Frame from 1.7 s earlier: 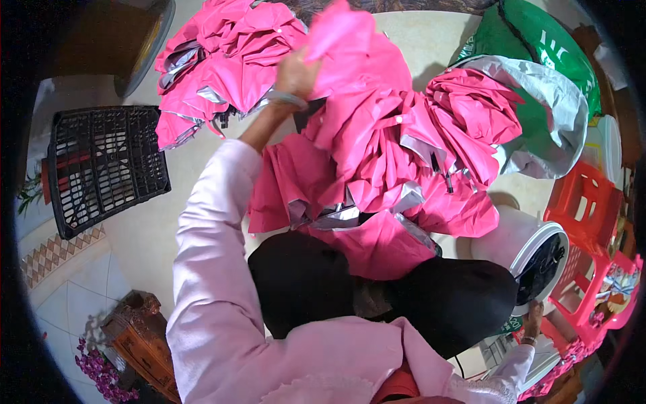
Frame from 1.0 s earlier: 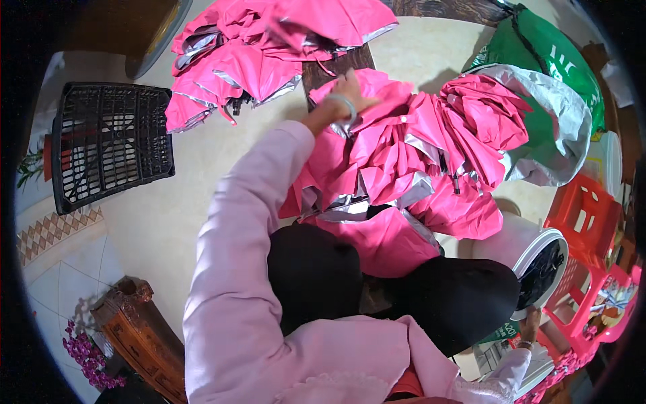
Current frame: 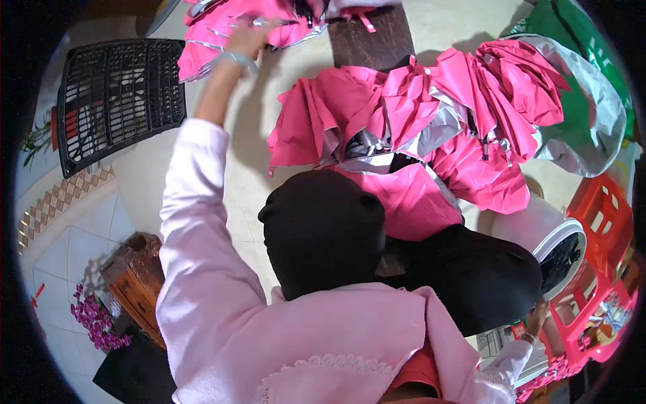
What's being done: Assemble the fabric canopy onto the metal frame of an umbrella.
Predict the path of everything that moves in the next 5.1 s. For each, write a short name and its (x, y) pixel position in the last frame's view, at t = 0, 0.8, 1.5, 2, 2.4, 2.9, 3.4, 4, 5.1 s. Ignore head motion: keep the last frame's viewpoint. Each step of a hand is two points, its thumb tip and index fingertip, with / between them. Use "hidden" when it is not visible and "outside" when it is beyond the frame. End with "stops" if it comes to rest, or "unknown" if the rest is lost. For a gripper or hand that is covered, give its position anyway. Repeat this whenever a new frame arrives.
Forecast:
white bucket holding black electronics: (540, 247) (538, 245) (531, 236) (530, 250) (527, 252) (524, 247) stops
pink and silver umbrella: (318, 116) (259, 29) (309, 69) stops
pink and silver umbrella: (404, 111) (404, 111) (386, 113) (349, 96) outside outside stops
pink and silver umbrella: (523, 79) (523, 79) (523, 79) (523, 79) (523, 79) (504, 91) outside outside outside
pink and silver umbrella: (476, 101) (476, 101) (476, 101) (476, 101) (476, 101) (476, 101) (476, 101) (484, 103) (423, 20)
pink and silver umbrella: (482, 177) (482, 177) (482, 177) (482, 177) (482, 177) (482, 177) (482, 177) (482, 177) (458, 154)
left hand: (270, 28)/(250, 32) (186, 27)/(194, 24) (359, 108)/(354, 96) (252, 87)/(263, 80) outside (464, 89)/(480, 69) outside (457, 95)/(470, 94) (443, 171)/(443, 169)
right hand: (531, 303)/(539, 290) (530, 296)/(534, 288) (533, 281)/(532, 277) (533, 292)/(533, 289) (530, 295)/(531, 292) (529, 293)/(529, 289) (529, 294)/(529, 291) (532, 294)/(531, 290) (525, 289)/(525, 286)

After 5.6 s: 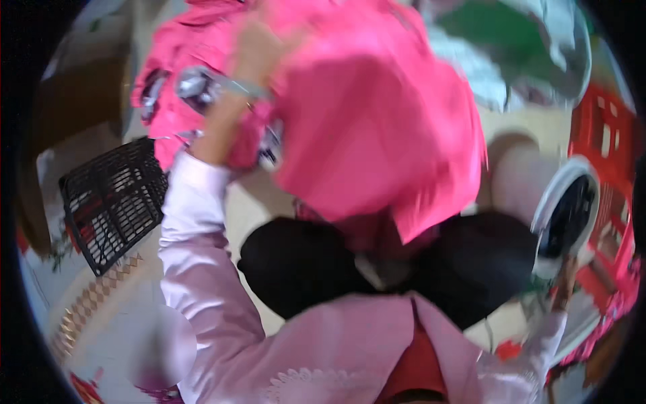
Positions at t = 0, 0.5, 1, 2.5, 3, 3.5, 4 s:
white bucket holding black electronics: (550, 207) (552, 206) (551, 206) (528, 207) (506, 224) (503, 325) (557, 390)
pink and silver umbrella: (373, 121) (415, 121) stops
pink and silver umbrella: (368, 230) (379, 218) (327, 136) (338, 127) stops
left hand: (290, 45)/(283, 30) (363, 216)/(380, 211) (313, 154)/(301, 143) (310, 361)/(321, 360) (357, 354)/(362, 352) (519, 356)/(515, 318) unknown
right hand: (568, 259)/(569, 255) (567, 262)/(568, 256) (570, 254)/(568, 251) (545, 248)/(542, 251) (518, 274)/(513, 274) (510, 363)/(515, 352) (540, 396)/(545, 385)

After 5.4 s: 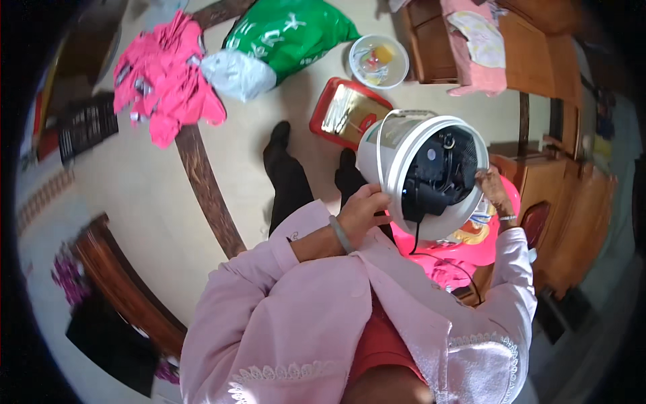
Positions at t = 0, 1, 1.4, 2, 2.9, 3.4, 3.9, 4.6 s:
white bucket holding black electronics: (426, 170) (371, 217) (387, 219) (408, 246) (428, 191) (426, 173) (416, 223) (416, 223)
left hand: (388, 198)/(392, 191) (381, 255)/(400, 233) (404, 241)/(421, 224) (420, 199)/(426, 185) (428, 244)/(419, 223) (433, 241)/(423, 218) (431, 234)/(418, 216) (421, 233)/(410, 216)
right hand: (477, 175)/(475, 177) (544, 142)/(540, 134) (539, 134)/(533, 127) (537, 109)/(531, 109) (468, 140)/(462, 135) (457, 140)/(455, 138) (445, 113)/(445, 102) (320, 234)/(304, 230)

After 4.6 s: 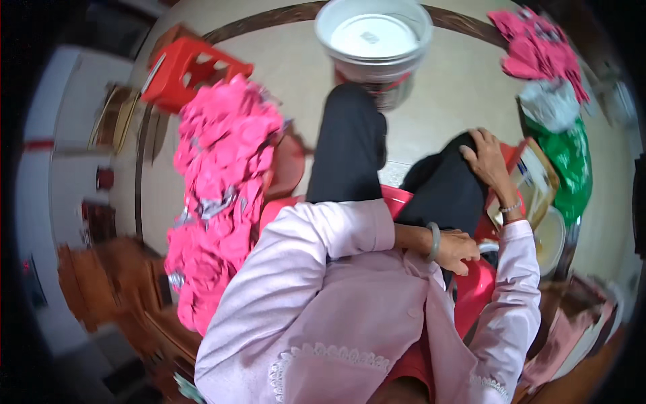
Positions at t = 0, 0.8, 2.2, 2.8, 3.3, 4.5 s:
stacked empty white buckets with green label: (372, 45) (372, 45) (414, 42) (416, 37) (431, 52) (426, 63)
left hand: (465, 277)/(476, 263) outside (420, 291)/(433, 289) (412, 179)/(416, 174) (402, 171)/(405, 166) (406, 166)/(403, 160)
right hand: (471, 150)/(477, 133) (464, 121)/(475, 107) (448, 89)/(457, 73) (428, 82)/(437, 77) (408, 91)/(419, 90) (479, 100)/(486, 102)

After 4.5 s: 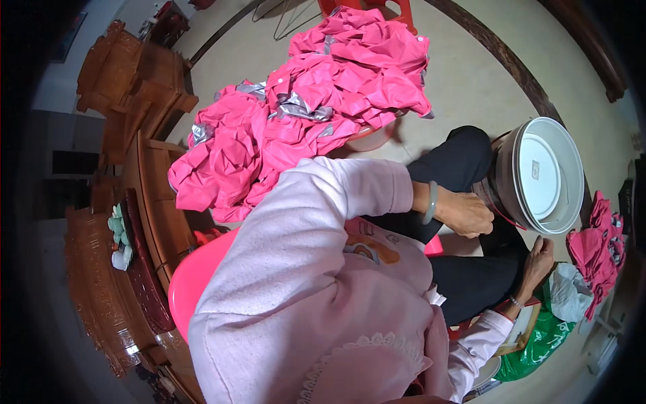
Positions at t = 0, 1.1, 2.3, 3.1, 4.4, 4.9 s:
pink and silver umbrella with metal shaft: (368, 53) (368, 53) (368, 53) (368, 53) (387, 46) outside
left hand: (475, 232)/(475, 225) (461, 231)/(462, 222) (445, 228)/(445, 222) (442, 70)/(436, 46) (354, 26)/(355, 24) outside
right hand: (541, 236)/(541, 241) (530, 250)/(546, 254) (530, 251)/(545, 255) (530, 252)/(545, 257) (531, 256)/(547, 261) (526, 257)/(540, 260)

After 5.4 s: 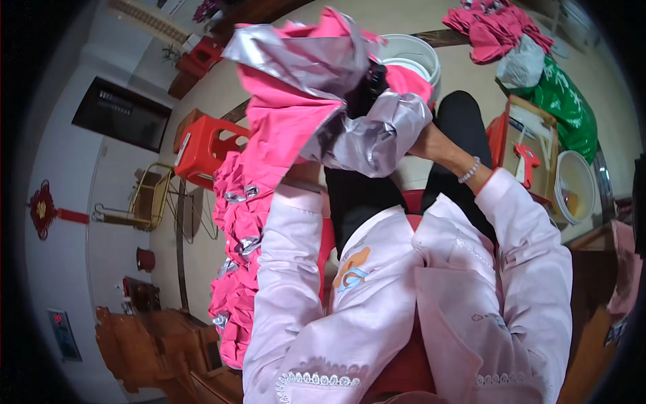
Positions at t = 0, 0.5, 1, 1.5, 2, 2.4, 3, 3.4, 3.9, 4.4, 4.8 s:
pink and silver umbrella with metal shaft: (328, 101) (382, 89) (355, 105) (320, 123) (346, 126) (373, 117) (394, 110) (376, 143) (342, 102) (413, 15) (425, 28)
left hand: (319, 114)/(296, 96) (355, 115)/(367, 105) (412, 152)/(414, 143) unknown
right hand: (385, 143)/(380, 110) (404, 104)/(406, 95) (396, 113)/(389, 115) (414, 101)/(409, 93) (422, 76)/(417, 73) (423, 94)/(417, 89) (417, 88)/(417, 94) (529, 38)/(525, 41) (432, 100)/(432, 93) (421, 65)/(415, 66) (424, 67)/(422, 69)

